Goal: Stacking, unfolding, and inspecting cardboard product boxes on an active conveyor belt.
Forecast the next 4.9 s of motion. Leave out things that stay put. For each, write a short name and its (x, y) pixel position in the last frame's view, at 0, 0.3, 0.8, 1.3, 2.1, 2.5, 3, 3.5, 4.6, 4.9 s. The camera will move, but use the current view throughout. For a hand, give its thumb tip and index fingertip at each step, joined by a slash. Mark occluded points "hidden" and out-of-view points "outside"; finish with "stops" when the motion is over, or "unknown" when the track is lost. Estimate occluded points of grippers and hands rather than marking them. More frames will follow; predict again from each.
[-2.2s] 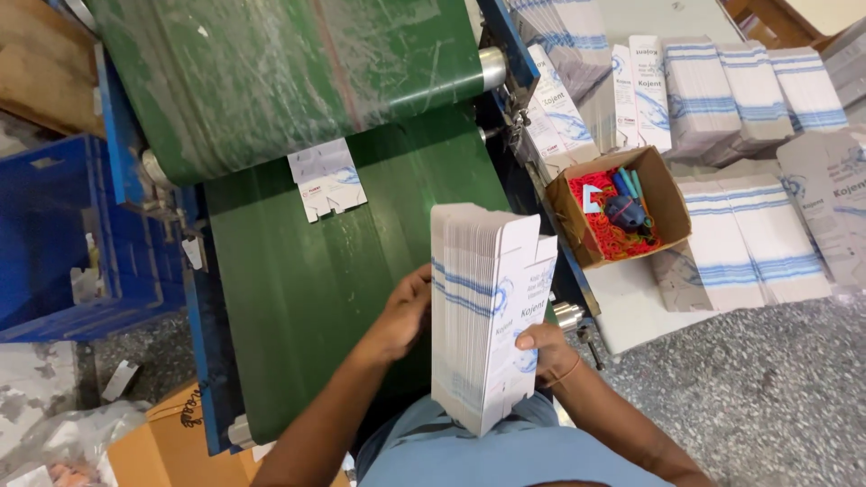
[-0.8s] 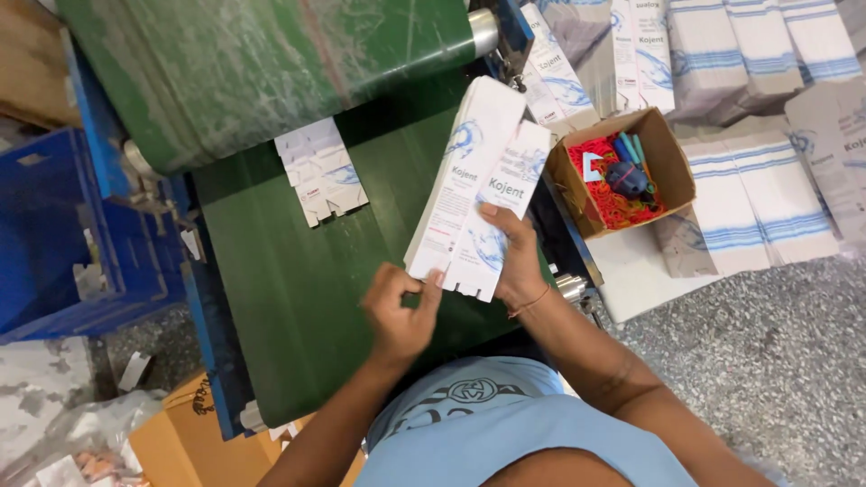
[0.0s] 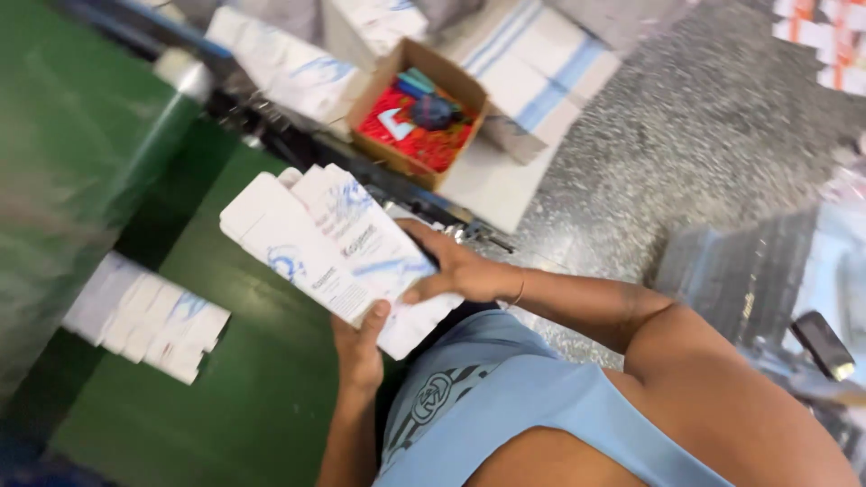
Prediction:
thick stack of flat white-and-blue Kojent cartons: (338, 257) (512, 68) outside hidden hidden hidden hidden hidden hidden hidden
stack of flat white-and-blue cartons: (149, 318) (149, 318) (149, 318) (149, 318) (115, 275) (99, 277) (94, 281) (93, 282) (89, 277) (98, 286)
left hand: (382, 304)/(360, 267) (416, 303)/(400, 271) (420, 301)/(411, 281) (194, 371)/(171, 368) (100, 274)/(91, 285) (83, 278)/(69, 289) (92, 277)/(71, 285) (100, 285)/(57, 297) (111, 290)/(66, 302) (119, 293)/(70, 310)
right hand: (407, 300)/(386, 221) (531, 129)/(563, 35) (594, 57)/outside (277, 298)/(243, 266) (100, 279)/(105, 240) (103, 278)/(99, 245) (105, 289)/(99, 257) (111, 298)/(92, 258) (122, 295)/(105, 237) (131, 301)/(110, 249)

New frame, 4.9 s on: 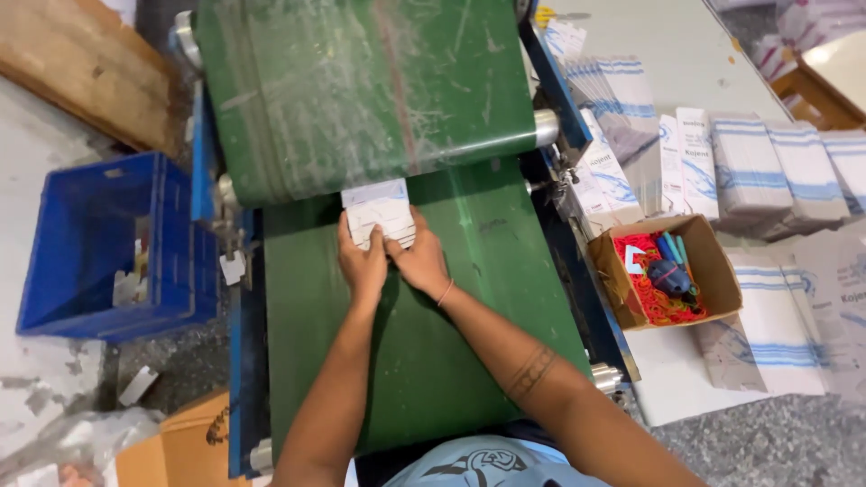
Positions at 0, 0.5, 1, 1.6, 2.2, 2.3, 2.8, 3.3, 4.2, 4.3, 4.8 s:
stack of flat white-and-blue cartons: (379, 215) (386, 212) (386, 216) (377, 199) (372, 191) (372, 198) (370, 202) (369, 211) stops
left hand: (376, 227)/(345, 211) (389, 221)/(353, 204) (391, 231)/(354, 213) (371, 187)/(353, 183) (369, 188)/(344, 178) (369, 192)/(345, 179) (367, 202)/(343, 185) (369, 217)/(342, 202) (369, 227)/(342, 208) stops
right hand: (388, 240)/(407, 204) (400, 242)/(411, 209) (403, 246)/(413, 214) (384, 203)/(403, 178) (377, 210)/(400, 177) (376, 215)/(399, 181) (382, 214)/(397, 192) (379, 241)/(400, 205) (378, 248)/(399, 210) (379, 249)/(399, 211) (382, 254)/(402, 216)

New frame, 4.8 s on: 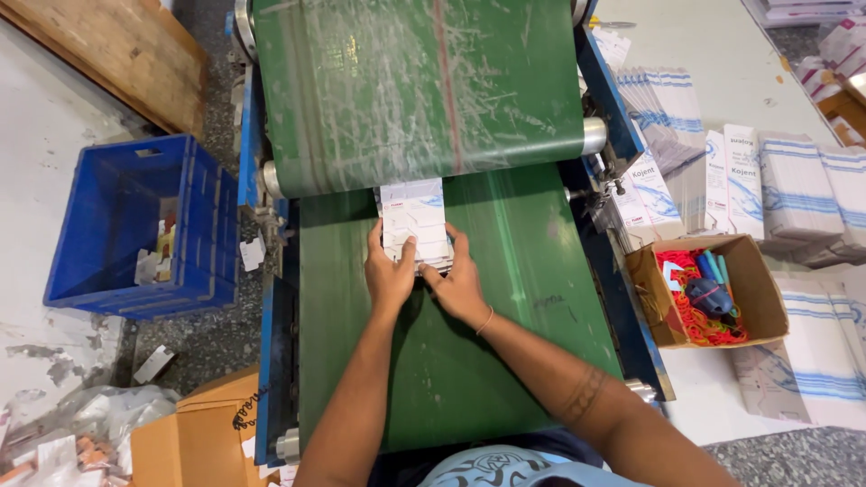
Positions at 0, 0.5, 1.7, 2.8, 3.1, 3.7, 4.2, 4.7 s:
left hand: (411, 240)/(381, 219) (405, 199)/(388, 193) (412, 216)/(391, 204) (412, 226)/(383, 211) (411, 229)/(377, 212) (408, 235)/(381, 219) (410, 244)/(386, 230) (413, 254)/(387, 239)
right hand: (425, 265)/(446, 226) (432, 201)/(449, 188) (428, 224)/(446, 195) (525, 147)/(513, 125) (432, 230)/(449, 192) (430, 246)/(441, 212) (430, 255)/(441, 220) (430, 261)/(441, 225)

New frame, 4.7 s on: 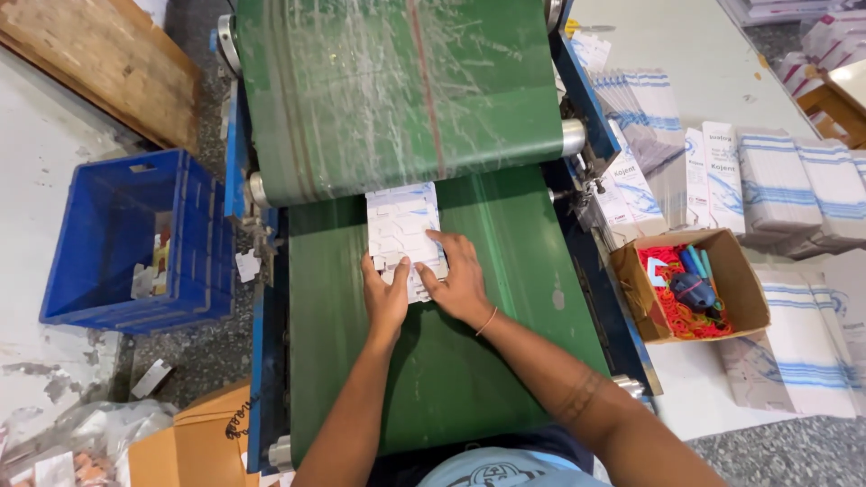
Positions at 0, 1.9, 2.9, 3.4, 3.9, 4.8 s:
stack of flat white-and-blue cartons: (405, 238) (405, 253) (414, 261) (412, 263) (415, 317) (479, 249)
left hand: (404, 261)/(379, 246) (403, 294)/(370, 274) (407, 279)/(376, 250) (409, 291)/(377, 261) (399, 369)/(373, 321) (491, 322)/(463, 239)
right hand: (421, 267)/(431, 232) (641, 54)/(532, 21) (419, 280)/(422, 232) (420, 263)/(420, 229) (425, 346)/(432, 290) (477, 324)/(481, 234)

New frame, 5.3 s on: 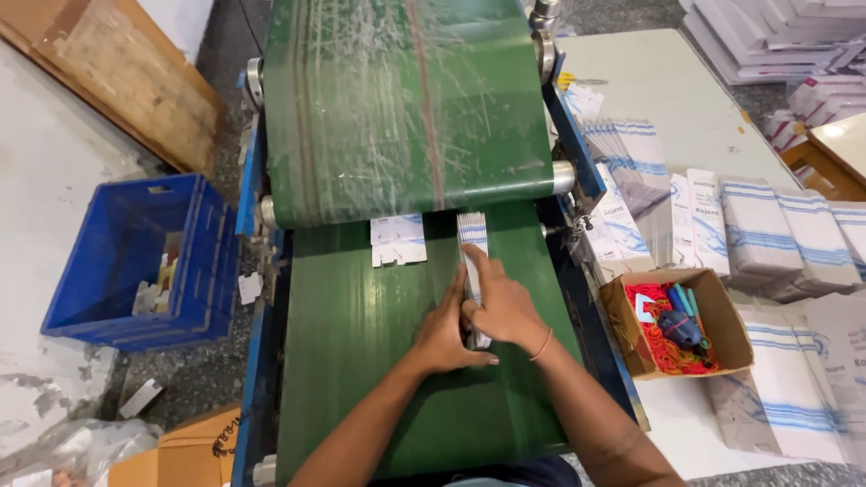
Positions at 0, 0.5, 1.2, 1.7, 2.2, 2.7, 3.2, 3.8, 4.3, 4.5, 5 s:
stack of flat white-and-blue cartons: (474, 275) (475, 280) (471, 289) (472, 296) (489, 286) (465, 269) (468, 275) (468, 284) (472, 282) (457, 301) (452, 263)
small bunch of flat white-and-blue cartons: (398, 239) (398, 239) (383, 239) (385, 240) (376, 206) (387, 243) (390, 240) (391, 230) (422, 307) (438, 297) hidden
left hand: (493, 361)/(453, 266) (435, 296)/(427, 270) (410, 270)/(343, 239) (407, 279)/(340, 244) (521, 209)/(457, 98) (413, 290)/(349, 249) (395, 249)/(343, 230) (370, 226)/(358, 219) (409, 358)/(395, 319) (472, 398)/(453, 311) (461, 335)/(438, 256)
right hand: (470, 307)/(469, 244) (475, 315)/(473, 253) (471, 323)/(466, 263) (474, 333)/(466, 270) (486, 319)/(485, 257) (469, 300)/(465, 243) (473, 305)/(466, 247) (475, 318)/(468, 259) (476, 318)/(471, 260) (464, 388)/(458, 293) (445, 343)/(451, 260)

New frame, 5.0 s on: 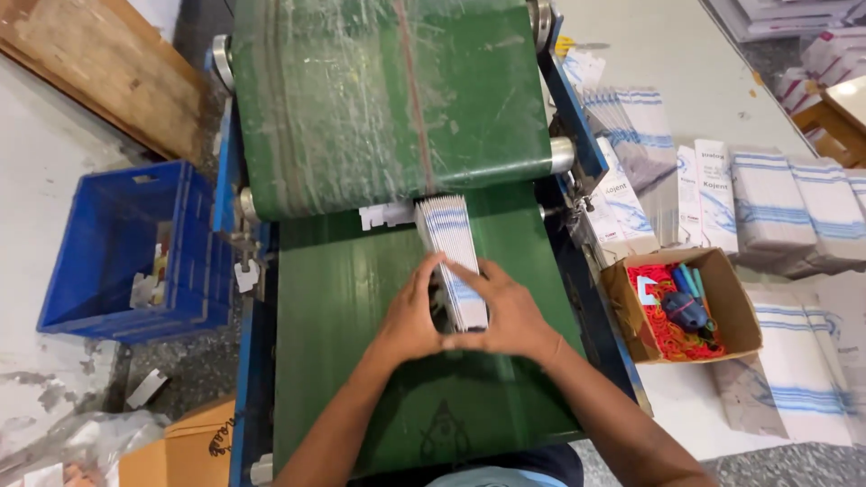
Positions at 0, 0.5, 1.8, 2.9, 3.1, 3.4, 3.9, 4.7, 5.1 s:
stack of flat white-and-blue cartons: (453, 262) (452, 261) (466, 255) (462, 269) (462, 272) (468, 273) (447, 295) (465, 252) (461, 244)
thin bunch of flat white-and-blue cartons: (387, 214) (387, 214) (387, 214) (386, 202) (383, 201) (384, 238) (427, 328) hidden hidden
left hand: (464, 337)/(438, 254) (462, 338)/(440, 250) (491, 344)/(447, 242) (373, 191)/(359, 187) (375, 193)/(365, 189) (368, 261)/(358, 245) (459, 378)/(439, 313) (483, 328)/(453, 236) (474, 321)/(449, 231)
right hand: (446, 349)/(451, 260) (446, 345)/(448, 261) (459, 293)/(463, 221) (467, 313)/(462, 246) (466, 315)/(461, 248) (469, 318)/(465, 251) (459, 362)/(445, 282) (459, 325)/(468, 245) (459, 324)/(464, 243)

